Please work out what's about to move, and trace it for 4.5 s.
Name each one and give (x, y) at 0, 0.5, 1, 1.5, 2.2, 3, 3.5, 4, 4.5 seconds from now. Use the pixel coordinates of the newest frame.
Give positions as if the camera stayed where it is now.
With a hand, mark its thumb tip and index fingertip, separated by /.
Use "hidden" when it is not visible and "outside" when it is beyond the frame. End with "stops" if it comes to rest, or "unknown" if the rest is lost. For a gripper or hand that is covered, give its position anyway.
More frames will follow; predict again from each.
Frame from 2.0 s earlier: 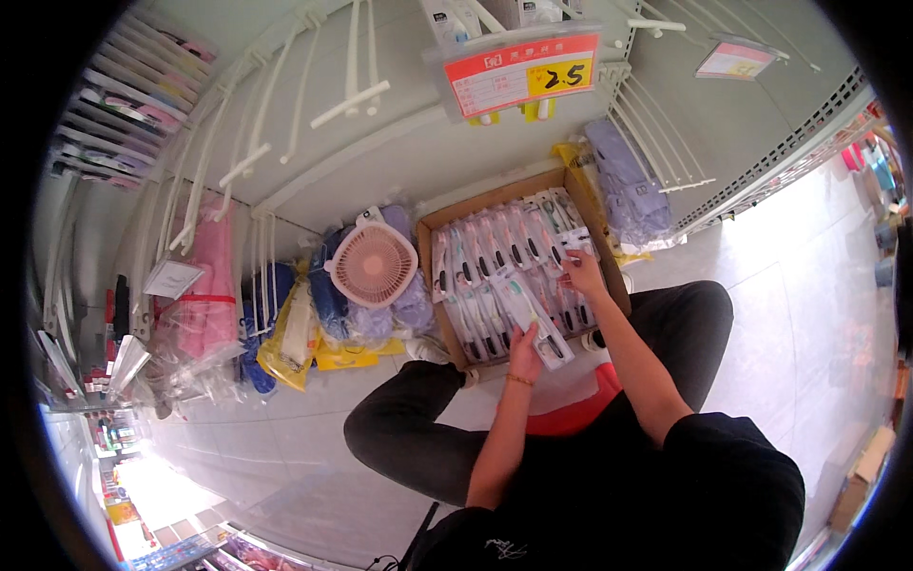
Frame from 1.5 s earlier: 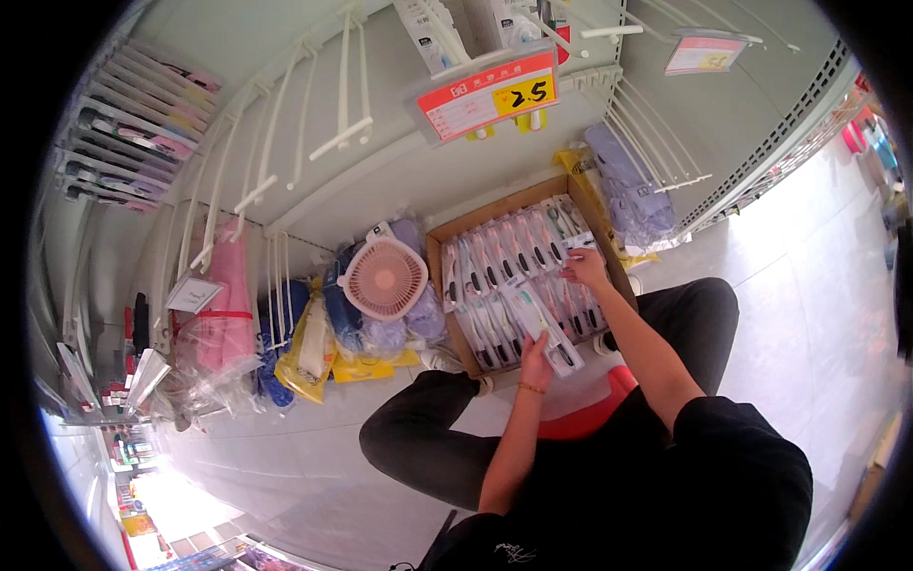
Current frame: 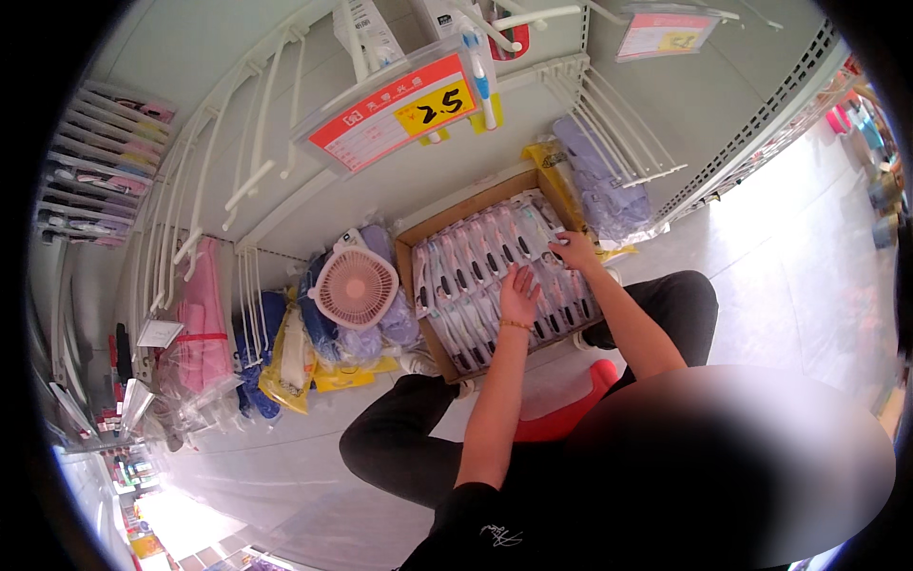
stack of packaged toothbrushes: hidden hidden outside outside outside outside outside outside (533, 304)
left hand: (512, 267)/(517, 263) (516, 270)/(520, 265) (518, 281)/(522, 273) (446, 300)/(451, 297) (482, 282)/(486, 273) (492, 287)/(497, 279) (496, 285)/(501, 275) (506, 306)/(513, 288) (496, 317)/(517, 306)
right hand: (549, 246)/(557, 236) (552, 253)/(559, 244) (558, 248)/(562, 237) (694, 212)/(657, 157) unknown

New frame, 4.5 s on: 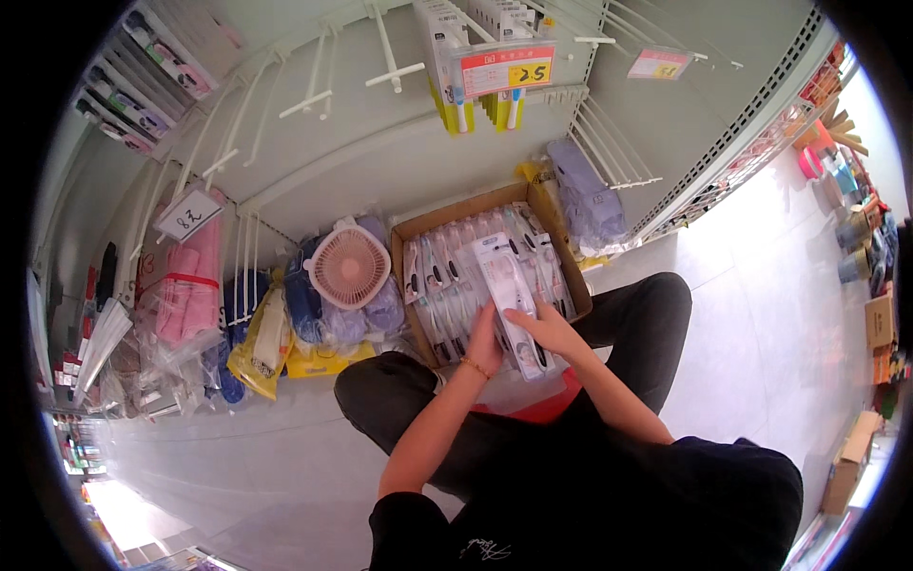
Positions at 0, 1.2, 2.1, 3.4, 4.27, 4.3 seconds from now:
stack of packaged toothbrushes: (514, 305) (496, 313) (502, 323) (504, 315) (471, 293) (469, 293)
toothbrush in clear pack: hidden (549, 227) (535, 230) (529, 232) hidden hidden
left hand: (489, 298)/(507, 293) (502, 297)/(502, 294) (511, 303)/(516, 299) (513, 299)/(518, 297) (477, 300)/(478, 292) (475, 300)/(476, 293)
right hand: (512, 312)/(516, 303) (553, 232)/(556, 222) (543, 232)/(544, 226) (536, 240)/(546, 226) (525, 308)/(522, 298) (523, 306)/(522, 296)

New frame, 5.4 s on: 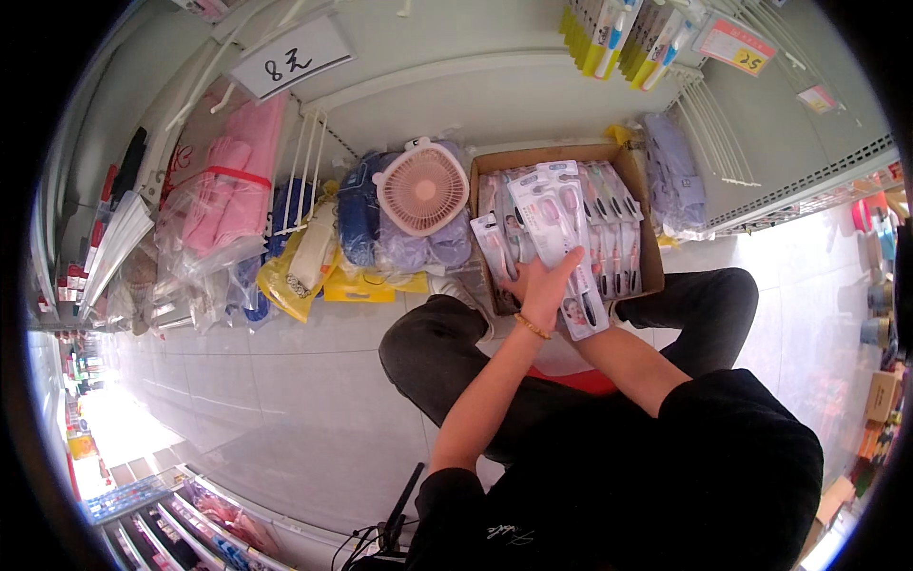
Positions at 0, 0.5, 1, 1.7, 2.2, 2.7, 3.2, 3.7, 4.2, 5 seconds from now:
stack of packaged toothbrushes: (559, 246) (560, 247) (556, 246) (567, 237) (591, 245) (591, 244) (588, 242) (576, 246) (541, 238) (550, 264)
toothbrush in clear pack: hidden hidden hidden (596, 241) (525, 240) (520, 245) (518, 259) (519, 263) hidden hidden
left hand: (579, 252)/(580, 246) (579, 253)/(579, 248) (579, 256)/(566, 244) (568, 247)/(569, 238) (588, 261)/(590, 251) (589, 261)/(590, 248) (587, 261)/(587, 250) (570, 258)/(575, 263) (510, 224)/(501, 206) (509, 247)/(501, 214)
right hand: (576, 264)/(543, 265) (569, 263)/(540, 262) (597, 269)/(586, 268) (575, 270)/(573, 264) (537, 268)/(536, 263) (537, 268)/(532, 266) (539, 271)/(532, 273) (593, 275)/(582, 275) (558, 260)/(557, 258) (540, 283)/(542, 280)

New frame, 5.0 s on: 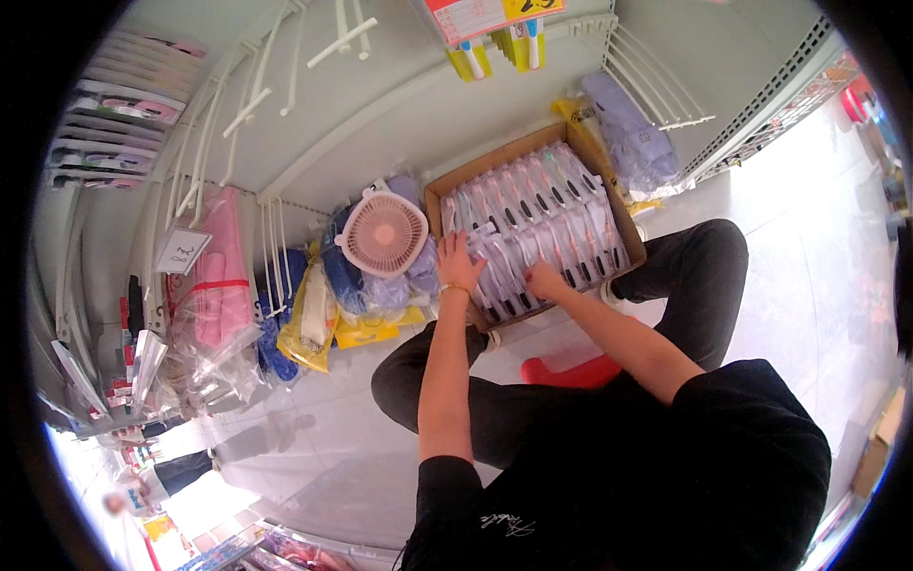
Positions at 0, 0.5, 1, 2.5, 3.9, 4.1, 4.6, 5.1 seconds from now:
stack of packaged toothbrushes: hidden hidden hidden hidden hidden outside (556, 268) (520, 269)
left hand: (481, 262)/(463, 234) (493, 246)/(479, 229) (547, 280)/(542, 285) (553, 289)/(545, 291) (561, 282)/(555, 282) (566, 291)/(561, 288) (548, 292)/(552, 278) (519, 286)/(521, 270)
right hand: (525, 286)/(527, 281) (593, 254)/(586, 254) unknown

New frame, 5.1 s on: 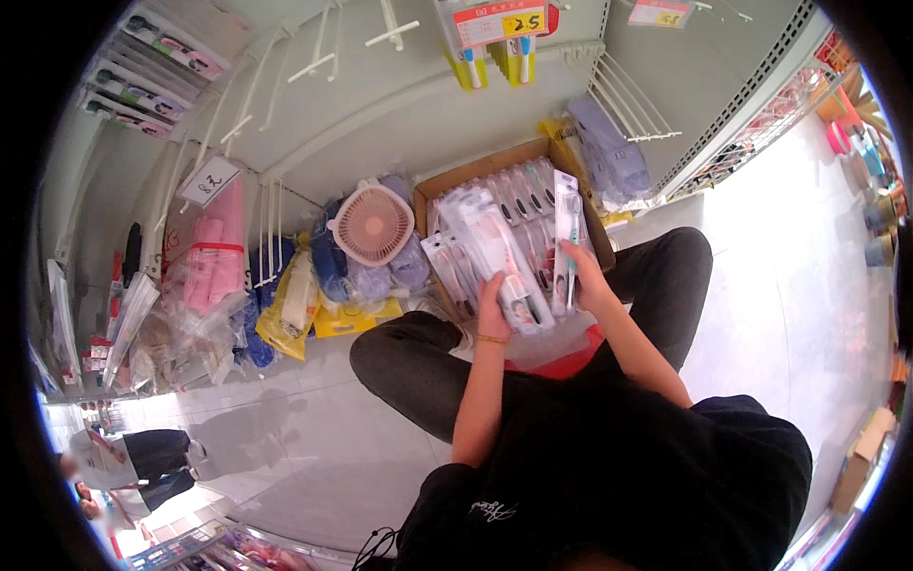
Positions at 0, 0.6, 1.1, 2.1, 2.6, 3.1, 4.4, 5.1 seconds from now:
stack of packaged toothbrushes: (498, 260) (408, 265) (424, 256) (462, 261) (457, 251) (455, 251) stops
teal toothbrush in clear pack: (566, 243) (503, 242) (503, 258) (516, 252) hidden hidden hidden hidden
pink toothbrush in clear pack: hidden hidden hidden hidden (510, 229) (518, 236) (531, 257) hidden
left hand: (496, 275)/(498, 263) (397, 274)/(417, 255) (416, 267)/(436, 250) (471, 263)/(464, 254) (466, 258)/(463, 249) (461, 257)/(455, 248) (444, 256)/(445, 244) (456, 255)/(452, 252)
right hand: (561, 245)/(550, 248) (506, 253)/(513, 246) (509, 270)/(518, 257) (503, 273)/(502, 266) (531, 248)/(527, 242) (527, 246)/(536, 239) (479, 329)/(474, 323) (466, 330)/(467, 317)

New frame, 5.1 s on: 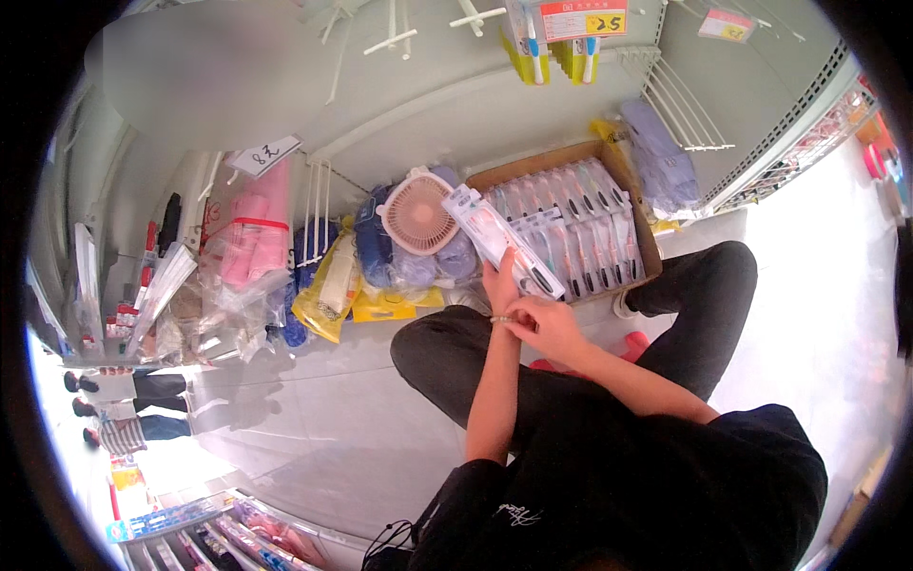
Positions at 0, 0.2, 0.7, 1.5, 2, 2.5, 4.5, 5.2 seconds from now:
stack of packaged toothbrushes: (502, 246) (502, 247) (514, 240) (510, 239) (516, 240) (510, 238) (519, 235) (520, 237)
left hand: (509, 250)/(504, 246) (516, 251)/(512, 247) (523, 254)/(522, 250) (519, 255)/(519, 247) (522, 259)/(523, 252) (516, 262)/(511, 253) (523, 258)/(524, 253) (527, 261)/(525, 251)
right hand: (516, 326)/(518, 313) (541, 291)/(548, 273) (577, 276)/(577, 269) (586, 268)/(594, 257) (792, 260)/(811, 167) unknown

